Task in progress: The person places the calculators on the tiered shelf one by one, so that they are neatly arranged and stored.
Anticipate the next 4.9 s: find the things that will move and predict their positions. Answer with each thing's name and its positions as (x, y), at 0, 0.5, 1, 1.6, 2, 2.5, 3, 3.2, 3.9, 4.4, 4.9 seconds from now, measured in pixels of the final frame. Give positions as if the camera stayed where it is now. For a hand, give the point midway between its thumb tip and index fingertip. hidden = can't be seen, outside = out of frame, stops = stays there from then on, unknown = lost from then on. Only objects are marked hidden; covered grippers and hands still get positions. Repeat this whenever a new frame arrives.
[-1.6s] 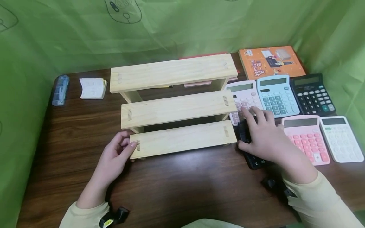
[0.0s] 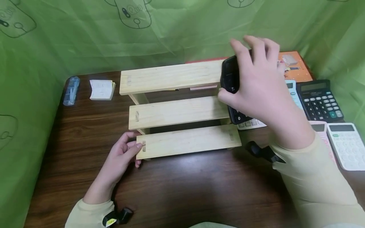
black calculator: (245, 89) (226, 76) (220, 72) (219, 72) (211, 69) (189, 70) (186, 68) (183, 67) (173, 65) (165, 67) (162, 68)
right hand: (229, 64) (205, 54) (204, 63) (214, 70) (213, 75) (199, 89) (197, 85) (196, 86) (186, 88) stops

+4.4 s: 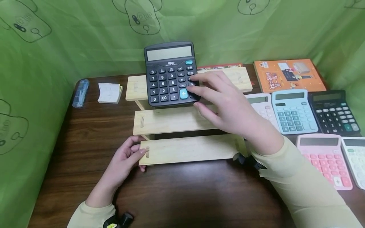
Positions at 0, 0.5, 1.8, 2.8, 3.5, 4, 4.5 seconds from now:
right hand: (189, 95) (191, 97) (232, 96) (242, 90) (255, 101) (239, 106) (235, 111)

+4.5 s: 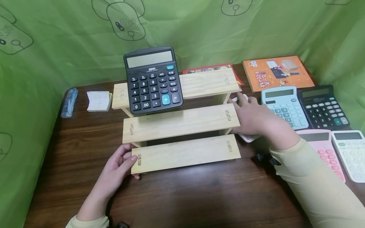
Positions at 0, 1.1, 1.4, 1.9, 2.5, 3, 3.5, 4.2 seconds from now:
pale pink calculator with mauve keys: (252, 117) (256, 108) (260, 101) (269, 88) (264, 82) (247, 87) (233, 89) (225, 88)
right hand: (225, 112) (237, 94) (243, 87) (256, 71) (251, 71) (233, 88) (222, 96) (220, 95)

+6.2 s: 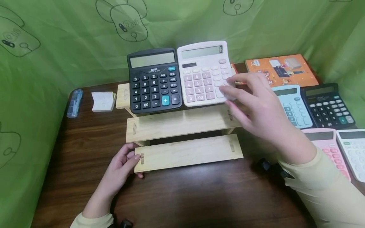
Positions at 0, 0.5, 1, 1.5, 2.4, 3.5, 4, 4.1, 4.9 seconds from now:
light blue calculator: (289, 107) (289, 107) (289, 107) (286, 109) (277, 107) (258, 106) (258, 105) (261, 101) (263, 133)
right hand: (225, 94) (225, 93) (250, 95) (279, 100) (270, 103) (246, 101) (247, 99) (251, 95) (259, 139)

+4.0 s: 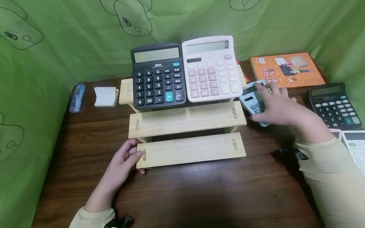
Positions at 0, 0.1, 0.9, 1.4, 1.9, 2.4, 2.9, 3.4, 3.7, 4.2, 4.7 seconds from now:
light blue calculator: (264, 103) (268, 100) (271, 133) (241, 138) (222, 135) (211, 132) (202, 126) (188, 121) (175, 119) (164, 121) (162, 122)
right hand: (252, 98) (256, 94) (264, 138) (234, 146) (218, 131) (216, 129) (215, 134) (204, 135) (192, 137) (182, 135) (179, 136)

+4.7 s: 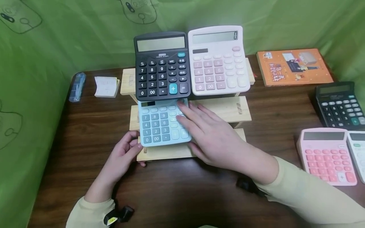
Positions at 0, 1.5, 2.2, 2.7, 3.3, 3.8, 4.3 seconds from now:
pink calculator with bright pink keys: (327, 156) (327, 156) (330, 157) (333, 156) (318, 153) (306, 147) (282, 136)
right hand: (181, 130) (260, 130) (308, 141) (297, 142) (291, 143) (282, 133) (258, 127)

